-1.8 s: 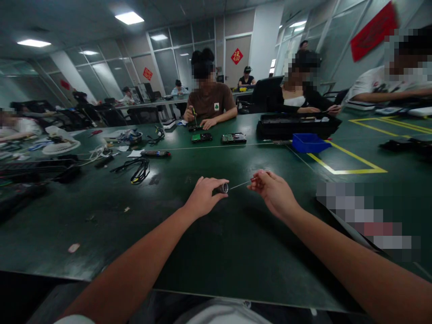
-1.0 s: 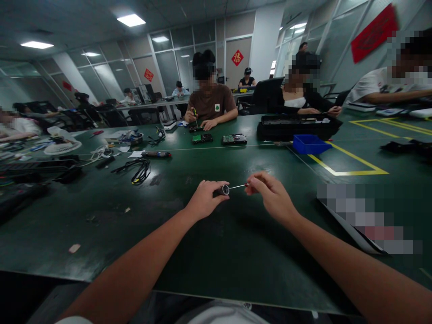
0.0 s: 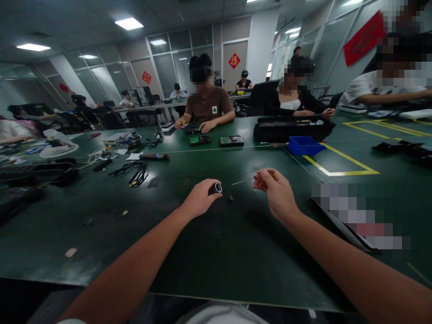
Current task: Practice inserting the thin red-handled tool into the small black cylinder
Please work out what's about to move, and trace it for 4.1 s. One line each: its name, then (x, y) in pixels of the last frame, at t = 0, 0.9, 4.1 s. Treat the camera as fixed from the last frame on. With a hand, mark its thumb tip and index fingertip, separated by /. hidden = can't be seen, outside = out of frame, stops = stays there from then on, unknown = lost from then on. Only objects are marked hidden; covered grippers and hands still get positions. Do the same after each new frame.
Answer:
small black cylinder: (215, 188) (226, 196) hidden
left hand: (221, 194)/(222, 185) (231, 199)/(233, 195) unknown

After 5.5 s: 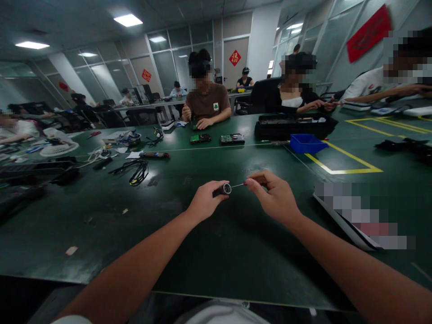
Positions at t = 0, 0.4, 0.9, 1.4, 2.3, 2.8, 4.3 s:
right hand: (247, 180)/(247, 182) (250, 178)/(242, 184) (252, 178)/(243, 181) (258, 169)/(254, 176) (253, 172)/(249, 177) (251, 174)/(247, 179) (258, 171)/(255, 177)

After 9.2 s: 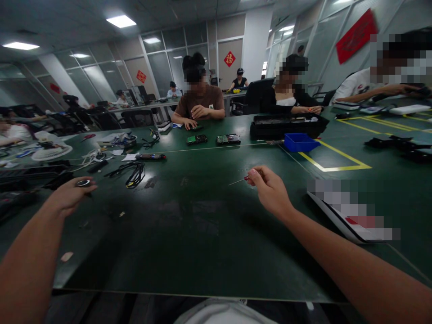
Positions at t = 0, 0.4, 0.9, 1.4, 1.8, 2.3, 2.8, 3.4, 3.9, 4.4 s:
small black cylinder: (138, 189) (181, 178) (221, 190) stops
thin red-handled tool: (245, 178) (242, 183) (248, 183) (244, 181) (243, 184) (240, 186) (243, 186) (244, 184) stops
right hand: (250, 171)/(247, 176) (247, 175)/(242, 177) (252, 167)/(251, 176) (247, 173)/(246, 177) (243, 177)/(244, 181) (239, 183)/(242, 185) (247, 177)/(242, 185) (249, 176)/(245, 176) (254, 167)/(249, 175) (250, 173)/(246, 177)

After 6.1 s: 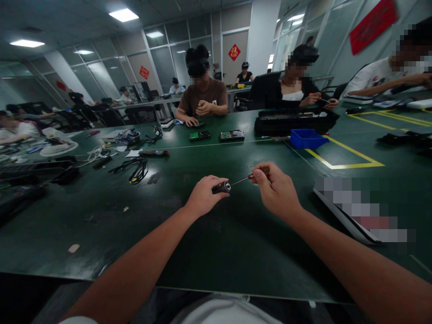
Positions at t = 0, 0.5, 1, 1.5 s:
small black cylinder: (223, 187) (219, 182) (208, 167) (222, 168)
left hand: (227, 194)/(229, 181) (225, 189)/(225, 176) (219, 165)/(216, 168) (227, 173)/(224, 170)

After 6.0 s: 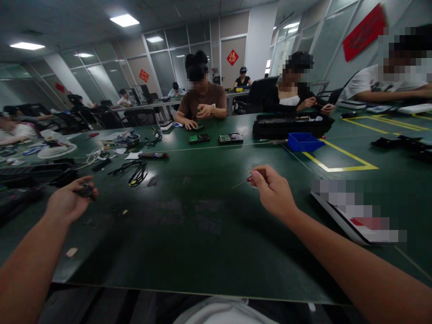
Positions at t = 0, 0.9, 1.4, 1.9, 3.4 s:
small black cylinder: (85, 191) (227, 191) (221, 187) stops
left hand: (95, 185)/(100, 178) (230, 199)/(232, 180) (225, 194)/(227, 180) (227, 193)/(228, 180) (229, 194)/(231, 181)

